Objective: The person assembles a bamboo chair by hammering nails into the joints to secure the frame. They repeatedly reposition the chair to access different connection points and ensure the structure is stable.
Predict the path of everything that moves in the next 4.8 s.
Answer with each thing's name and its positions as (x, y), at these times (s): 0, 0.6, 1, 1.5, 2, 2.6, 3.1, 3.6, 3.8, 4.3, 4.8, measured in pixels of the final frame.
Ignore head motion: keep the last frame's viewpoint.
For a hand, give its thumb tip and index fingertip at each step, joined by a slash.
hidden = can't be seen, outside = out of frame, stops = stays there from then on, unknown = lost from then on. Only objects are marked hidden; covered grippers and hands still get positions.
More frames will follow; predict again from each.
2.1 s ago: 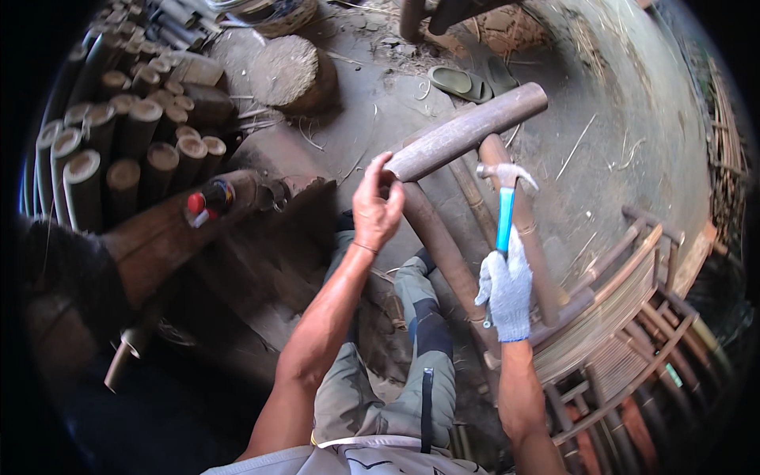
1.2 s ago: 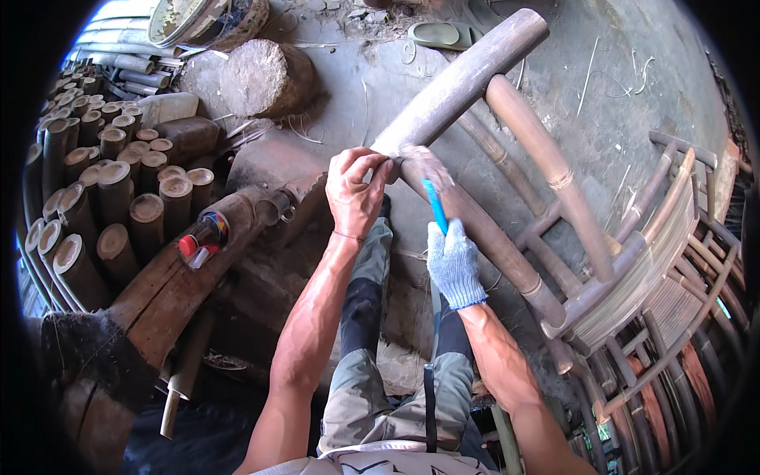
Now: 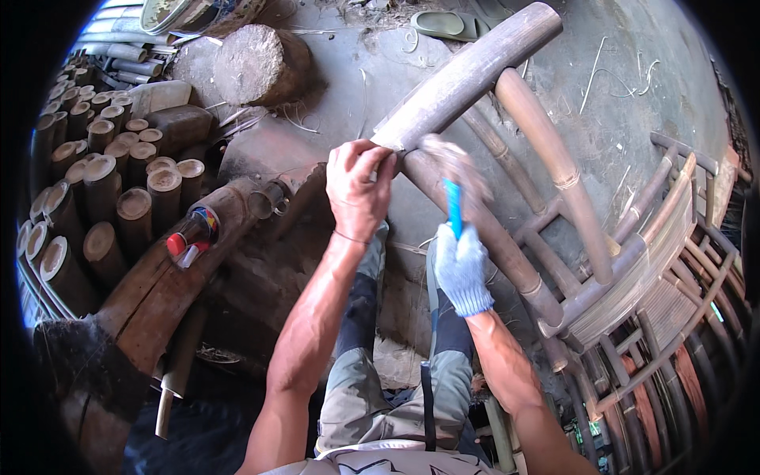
claw hammer with blue handle: (454, 199) (508, 199) (502, 198) (491, 236) (442, 206) (440, 203) (431, 205) (457, 374) (443, 391) (453, 382) (446, 381)
backless bamboo frame with slatted top: (511, 202) (511, 204) (512, 202) (512, 202) (512, 201) (511, 199) (507, 203) (528, 213) (539, 207) stops
left hand: (391, 159)/(388, 151) (412, 190)/(408, 177) (400, 155)/(401, 145) (408, 163)/(391, 126) (417, 185)/(381, 130) (416, 183)/(378, 128) (416, 184)/(377, 130) (362, 190)/(345, 151) (360, 279)/(352, 255) (493, 386)/(495, 381) (480, 388)/(483, 383)
right hand: (442, 228)/(450, 235) (480, 246)/(479, 234) (476, 244)/(475, 234) (448, 255)/(459, 250) (436, 240)/(449, 241) (436, 235)/(448, 242) (434, 231)/(449, 237) (450, 398)/(454, 402) (429, 410)/(430, 412) (434, 401)/(431, 401) (439, 402)/(436, 401)

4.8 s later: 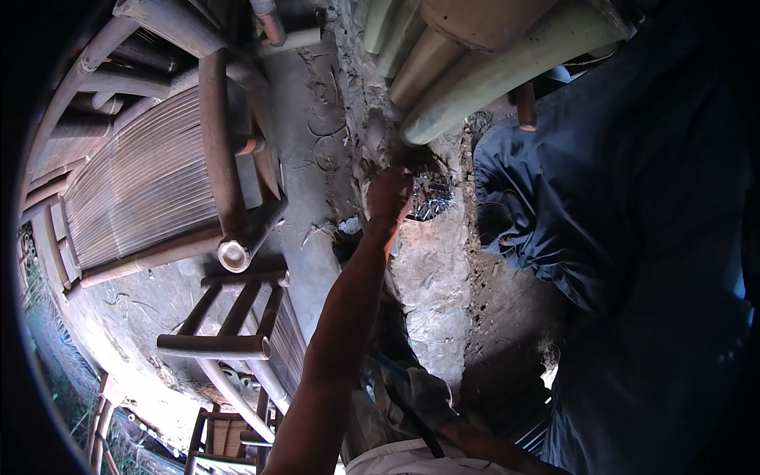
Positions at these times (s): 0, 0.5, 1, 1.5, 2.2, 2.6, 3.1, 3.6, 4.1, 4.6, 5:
claw hammer with blue handle: (398, 340) (415, 314) (431, 288) (338, 389) (251, 442) (256, 439) (258, 436) (252, 429) (260, 430) (269, 450) (258, 435)
backless bamboo frame with slatted top: (243, 374) (243, 374) (243, 374) (243, 374) (265, 388) (269, 395) (268, 402) (265, 414) stops
left hand: (416, 180)/(407, 176) (498, 227)/(488, 210) (323, 436)/(323, 432) (361, 441)/(362, 436) (304, 427)/(309, 424) (309, 428)/(314, 425) (309, 429)/(313, 426) (305, 432)/(306, 431) (276, 439)/(273, 444) (273, 439)/(273, 445) (268, 446)/(267, 451)
right hand: (406, 380)/(410, 376) (411, 383)/(417, 373) (443, 305)/(448, 298) (363, 394)/(361, 393) (260, 445)/(257, 442) (268, 442)/(264, 438) (270, 442)/(264, 433) (278, 436)/(271, 428) (285, 426)/(277, 424) (285, 441)/(272, 445) (278, 432)/(266, 428)

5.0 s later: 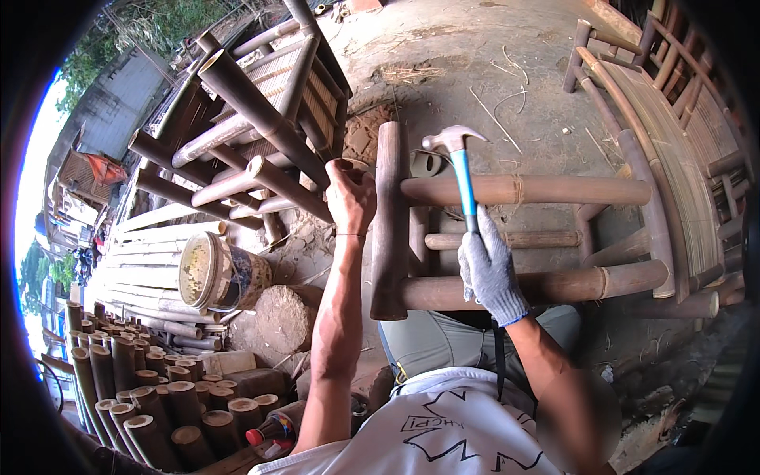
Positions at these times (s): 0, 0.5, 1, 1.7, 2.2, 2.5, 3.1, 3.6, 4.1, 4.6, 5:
claw hammer with blue handle: (463, 180) (448, 181) (425, 187) (477, 174) (431, 177) (422, 181) (425, 181) (462, 170) (436, 178) (621, 298) hidden
backless bamboo frame with slatted top: (517, 237) (517, 237) (517, 237) (517, 237) (517, 237) (517, 237) (510, 220) (507, 222) (507, 229) (522, 226) (522, 227)
left hand: (365, 173)/(349, 165) (383, 188)/(367, 183) (382, 186)/(368, 180) (388, 174)/(385, 170) (396, 177)/(392, 172) (397, 181)/(393, 177) (417, 192)/(381, 163) (415, 194)/(379, 163) (410, 194)/(376, 162) (396, 182)/(383, 168) (396, 243)/(373, 219)
right hand: (469, 238)/(471, 210) (458, 238)/(462, 204) (454, 231)/(449, 199) (473, 231)/(477, 204) (460, 229)/(458, 190) (457, 231)/(452, 190) (466, 232)/(461, 196) (466, 224)/(467, 187) (461, 215)/(464, 186) (584, 324)/(582, 319) (626, 320)/(641, 318)

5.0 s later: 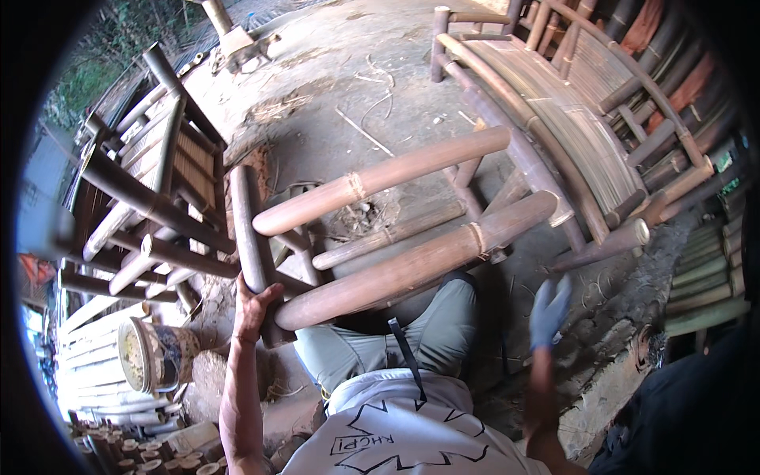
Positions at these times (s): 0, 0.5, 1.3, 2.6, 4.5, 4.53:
backless bamboo frame with slatted top: (389, 235) (405, 239) (406, 241) outside (586, 46) (586, 46)
left hand: (279, 286)/(256, 268) (288, 285)/(270, 288) (291, 307)/(270, 317) outside (439, 100)/(422, 116) (405, 121)/(390, 140)
right hand: (549, 283)/(567, 276) (522, 157)/(539, 146) (522, 171)/(546, 155) (698, 101)/(701, 120) (675, 119)/(682, 112) (675, 114)/(681, 106)

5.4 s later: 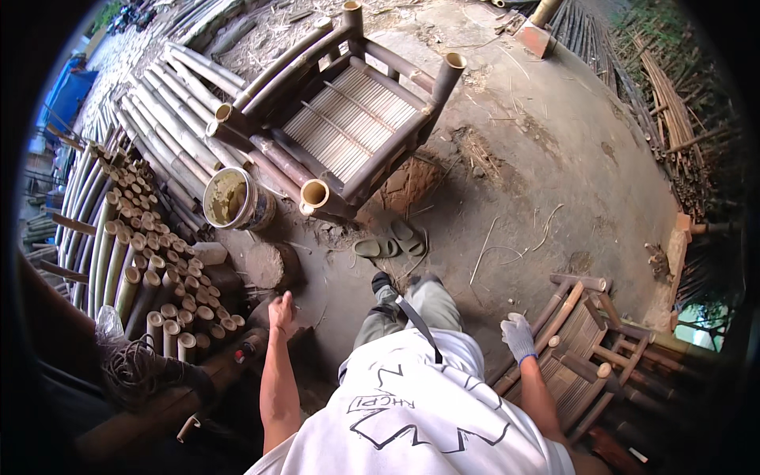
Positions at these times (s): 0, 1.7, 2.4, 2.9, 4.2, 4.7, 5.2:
bamboo armchair with slatted seat: (342, 119) (399, 176) (494, 235) (495, 243) (475, 235) (460, 231) (451, 221)
left hand: (291, 289)/(293, 299) (324, 212)/(318, 208) (427, 154)/(444, 174) (446, 163)/(447, 180) (448, 255)/(433, 235) (454, 257)/(441, 237) (453, 257)/(442, 237)
right hand: (505, 324)/(512, 316) (491, 145)/(505, 134) (568, 270)/(578, 275) (541, 304)/(551, 311) (478, 244)/(481, 239) (445, 211)/(446, 207) (439, 213)/(437, 208)

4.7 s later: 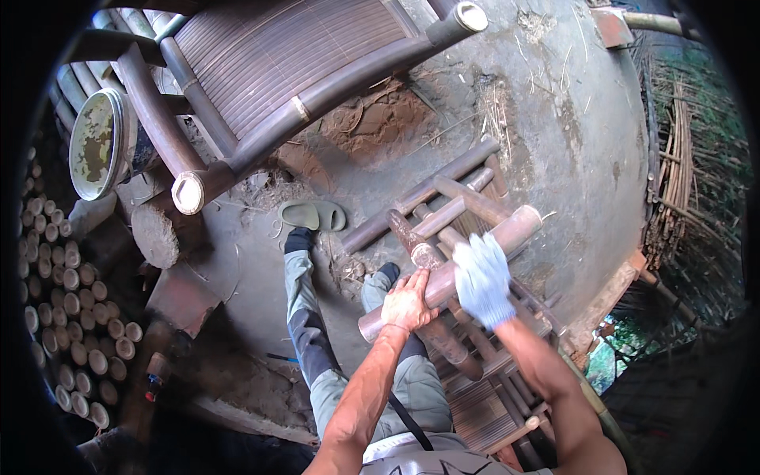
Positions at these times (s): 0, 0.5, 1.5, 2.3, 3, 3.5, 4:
bamboo armchair with slatted seat: (451, 255) (448, 249) (474, 285) (470, 285) (462, 282) (480, 285) (480, 285)
left hand: (438, 313)/(425, 270) (436, 310)/(426, 267) (442, 278)/(429, 240) (500, 295)/(489, 297) (503, 294)/(496, 297) (490, 166)/(457, 145) (428, 146)/(409, 153)
right hand: (460, 269)/(463, 260) (450, 272)/(447, 258) (492, 308)/(498, 302) (503, 384)/(499, 374) (487, 357)/(479, 354) (524, 337)/(520, 329) (544, 342)/(538, 330)

